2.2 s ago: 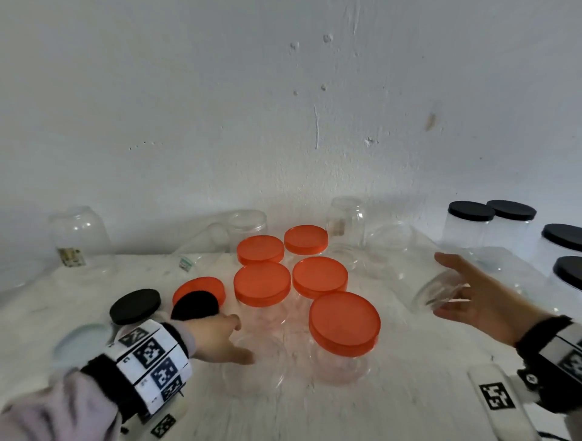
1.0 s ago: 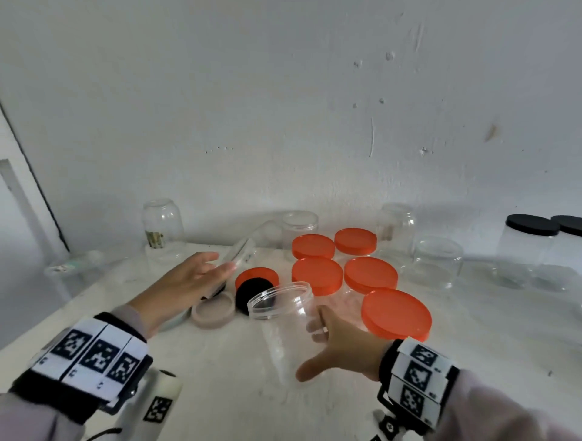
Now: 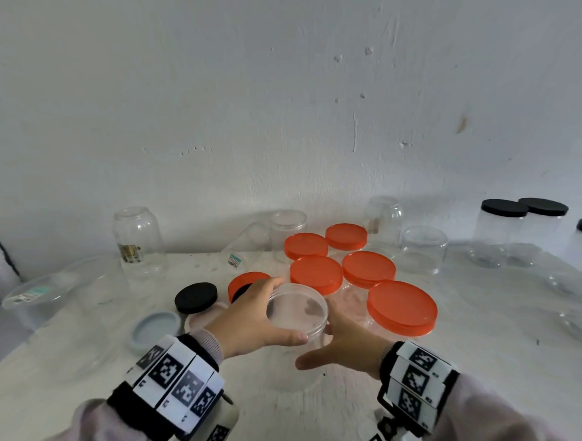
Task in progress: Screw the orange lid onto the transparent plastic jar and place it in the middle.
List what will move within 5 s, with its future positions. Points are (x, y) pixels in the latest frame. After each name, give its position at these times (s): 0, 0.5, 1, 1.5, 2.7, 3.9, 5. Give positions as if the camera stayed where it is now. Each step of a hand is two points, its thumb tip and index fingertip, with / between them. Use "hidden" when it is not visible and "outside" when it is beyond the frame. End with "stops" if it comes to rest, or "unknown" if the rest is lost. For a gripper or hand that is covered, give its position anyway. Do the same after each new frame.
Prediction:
tall clear plastic jar: (296, 344) (294, 348) (285, 351) (281, 351) (278, 352) (276, 340) (321, 296)
clear plastic lid: (296, 307) (295, 310) (290, 314) (288, 314) (288, 315) (280, 309) (304, 278)
clear jar with orange lid: (316, 282) (316, 282) (316, 282) (316, 282) (316, 282) (316, 282) (343, 274)
clear jar with orange lid: (367, 278) (367, 278) (367, 278) (367, 278) (367, 278) (367, 278) (392, 267)
left hand: (309, 337)/(288, 276) (309, 342)/(281, 268) (295, 364)/(286, 298) (296, 363)/(280, 298) (296, 359)/(282, 298) (283, 356)/(272, 298) (316, 317)/(287, 270)
right hand: (293, 363)/(302, 293) (295, 366)/(301, 295) (286, 345)/(270, 285) (265, 348)/(277, 281) (266, 342)/(278, 291) (331, 275)/(338, 244) (415, 251)/(437, 223)

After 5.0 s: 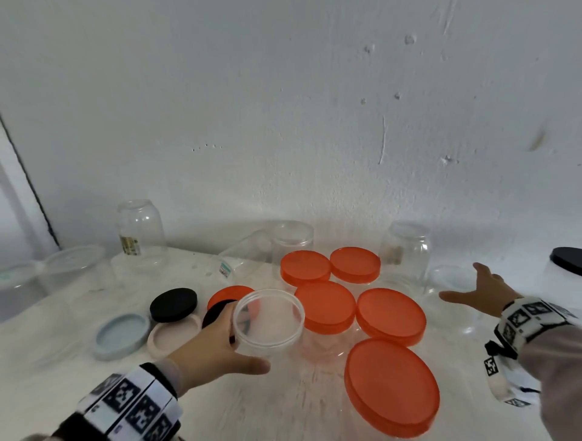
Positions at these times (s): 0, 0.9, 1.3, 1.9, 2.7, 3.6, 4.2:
tall clear plastic jar: (271, 351) (320, 321) (291, 317) stops
clear plastic lid: (268, 317) (322, 292) stops
short clear plastic jar: (452, 298) (501, 261) (449, 252) (298, 299) (253, 348) (228, 391) (214, 401)
orange lid: (230, 296) (230, 296) (254, 302) (251, 299) (233, 264) (234, 356) (232, 355)
clear jar with orange lid: (325, 318) (373, 303) (361, 303) stops
clear jar with orange lid: (390, 324) (435, 329) stops
left hand: (273, 369)/(261, 298) (327, 332)/(304, 281) (271, 321)/(254, 287) (255, 313)/(243, 293) (242, 267)/(242, 231) (241, 387)/(258, 311) (218, 404)/(231, 302)
right hand: (441, 299)/(479, 266) (473, 279)/(544, 227) (446, 272)/(506, 225) (298, 342)/(361, 269) (241, 381)/(299, 325) (222, 423)/(268, 340) (221, 411)/(268, 307)

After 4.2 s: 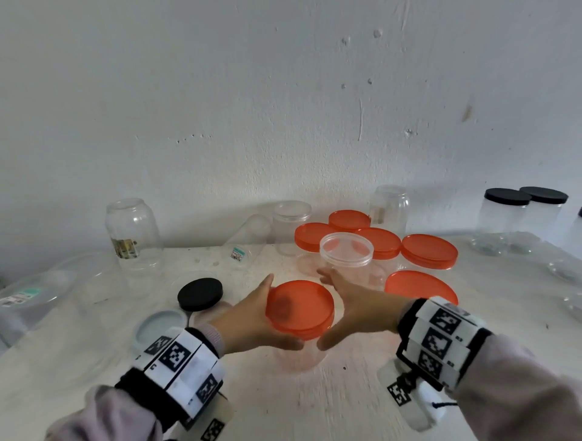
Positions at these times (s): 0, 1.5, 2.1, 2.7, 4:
left hand: (304, 346)/(273, 271) (299, 360)/(286, 299) stops
right hand: (313, 347)/(312, 266) (279, 342)/(273, 288) (271, 334)/(285, 282) (284, 345)/(267, 285) (273, 338)/(280, 284)

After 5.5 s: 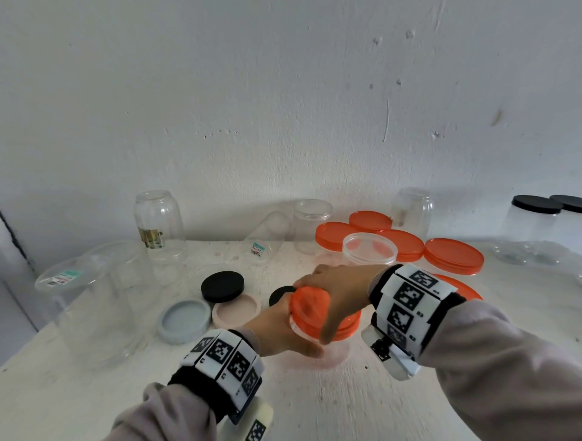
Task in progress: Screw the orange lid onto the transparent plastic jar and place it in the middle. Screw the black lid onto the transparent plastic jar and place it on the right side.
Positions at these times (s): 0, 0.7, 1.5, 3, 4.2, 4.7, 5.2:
short clear plastic jar: (323, 346) (324, 345) (331, 331) (291, 261) (258, 258) stops
orange lid: (325, 312) (322, 309) (324, 303) (294, 240) (271, 240) stops
tall clear jar with sticker: (84, 319) (84, 319) (84, 319) (104, 265) (254, 278) (304, 307) (297, 313)
black lid: (282, 296) (282, 296) (282, 296) (282, 296) (316, 242) (300, 249) (300, 266)
left hand: (323, 354)/(307, 295) (325, 354)/(308, 296) (328, 356)/(307, 297) (71, 266)/(51, 213) (240, 290)/(245, 306) (300, 347)/(292, 298) (310, 318)/(300, 259)
right hand: (316, 345)/(292, 285) (295, 324)/(302, 277) (304, 334)/(305, 277) (278, 259)/(297, 231) (306, 247)/(299, 225) (290, 266)/(273, 225) (295, 285)/(268, 248)

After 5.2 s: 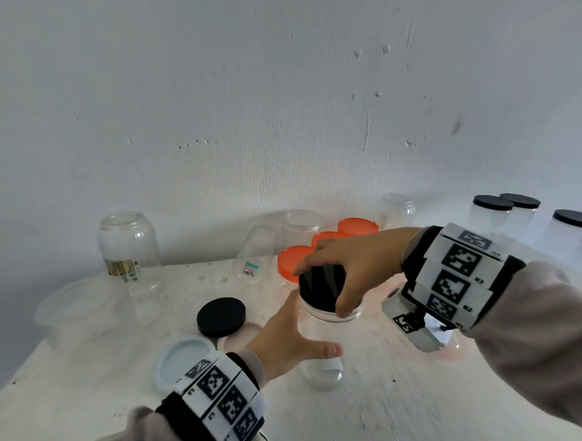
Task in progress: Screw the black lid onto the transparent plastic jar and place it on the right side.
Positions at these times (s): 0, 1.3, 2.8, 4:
right hand: (330, 310)/(288, 272) (332, 329)/(295, 283) (327, 331)/(295, 283) (307, 317)/(321, 281)

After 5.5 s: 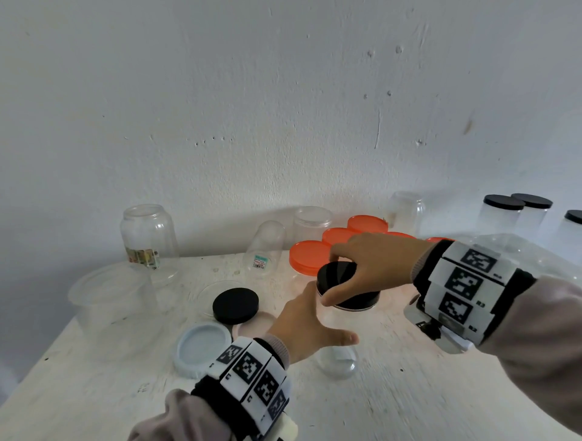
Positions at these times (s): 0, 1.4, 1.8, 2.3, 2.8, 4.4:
right hand: (320, 302)/(326, 270) (323, 304)/(325, 272) (341, 311)/(311, 270) (337, 311)/(305, 272) (335, 311)/(309, 271) (327, 303)/(318, 264)

